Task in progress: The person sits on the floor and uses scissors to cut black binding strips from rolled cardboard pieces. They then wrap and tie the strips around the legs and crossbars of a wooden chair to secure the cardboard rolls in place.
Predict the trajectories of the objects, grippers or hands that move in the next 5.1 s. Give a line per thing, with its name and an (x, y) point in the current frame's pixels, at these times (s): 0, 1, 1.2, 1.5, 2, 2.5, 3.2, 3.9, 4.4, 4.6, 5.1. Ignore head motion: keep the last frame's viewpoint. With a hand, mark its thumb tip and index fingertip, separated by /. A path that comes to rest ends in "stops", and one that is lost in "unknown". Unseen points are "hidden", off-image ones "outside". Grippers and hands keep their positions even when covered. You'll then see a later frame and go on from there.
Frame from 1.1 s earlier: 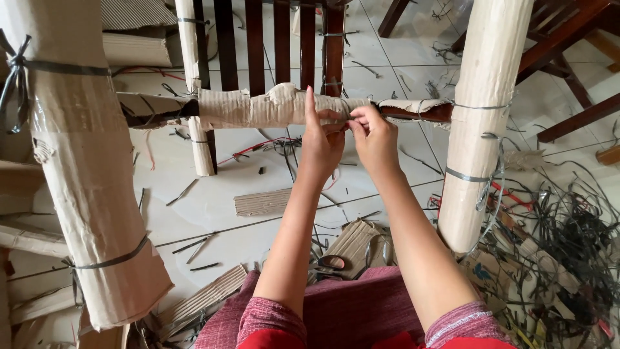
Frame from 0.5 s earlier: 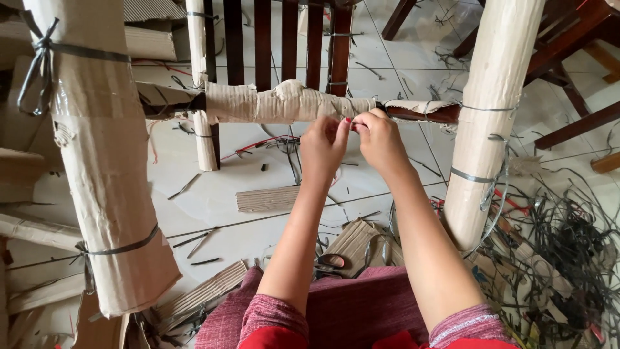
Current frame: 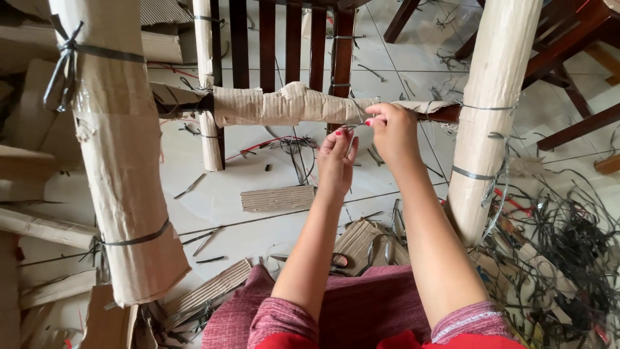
dark grey binding strip: (356, 120) (351, 112) (351, 113) (350, 114) (349, 113) (349, 114) (353, 103) (360, 104) (350, 102) stops
left hand: (340, 130)/(343, 131) (351, 145)/(346, 153) (356, 144)/(350, 152) (349, 147)/(348, 151) (356, 149)/(352, 151) (344, 147)/(343, 127) (350, 115)/(353, 114) (344, 103)/(340, 86) (345, 107)/(349, 100) (350, 109)/(351, 102) (349, 104)/(351, 102)
right hand: (371, 119)/(366, 114) (365, 87)/(352, 82) (358, 84)/(346, 85) (352, 81)/(340, 87) (362, 93)/(361, 83) (350, 98)/(351, 91) (348, 102)/(347, 97) (362, 101)/(363, 101) (358, 105)/(353, 111) (360, 101)/(357, 107) (358, 109)/(356, 106)

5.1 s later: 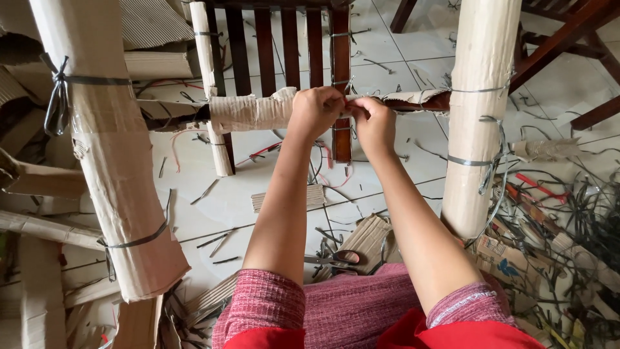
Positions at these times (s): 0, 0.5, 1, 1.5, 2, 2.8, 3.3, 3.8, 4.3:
dark grey binding strip: (346, 102) (346, 102) (345, 102) (341, 102) (339, 105) stops
black-handled scissors: (332, 261) (332, 261) (332, 261) (332, 261) (332, 261) (332, 261) (332, 261) (338, 262) (360, 213)
left hand: (341, 102)/(343, 101) (341, 100)/(340, 101) (331, 110)/(340, 83) (338, 110)/(330, 83) (334, 110)/(335, 88) (322, 95)/(319, 85) (321, 221)/(294, 206) (331, 222)/(312, 208) (318, 208)/(304, 194)
right hand: (350, 107)/(347, 104) (350, 113)/(346, 112) (349, 107)/(350, 105) (346, 108)/(344, 112) (350, 113)/(348, 114) (344, 130)/(334, 134) (348, 236)/(352, 224) (343, 271)/(342, 259) (359, 245)/(368, 232)

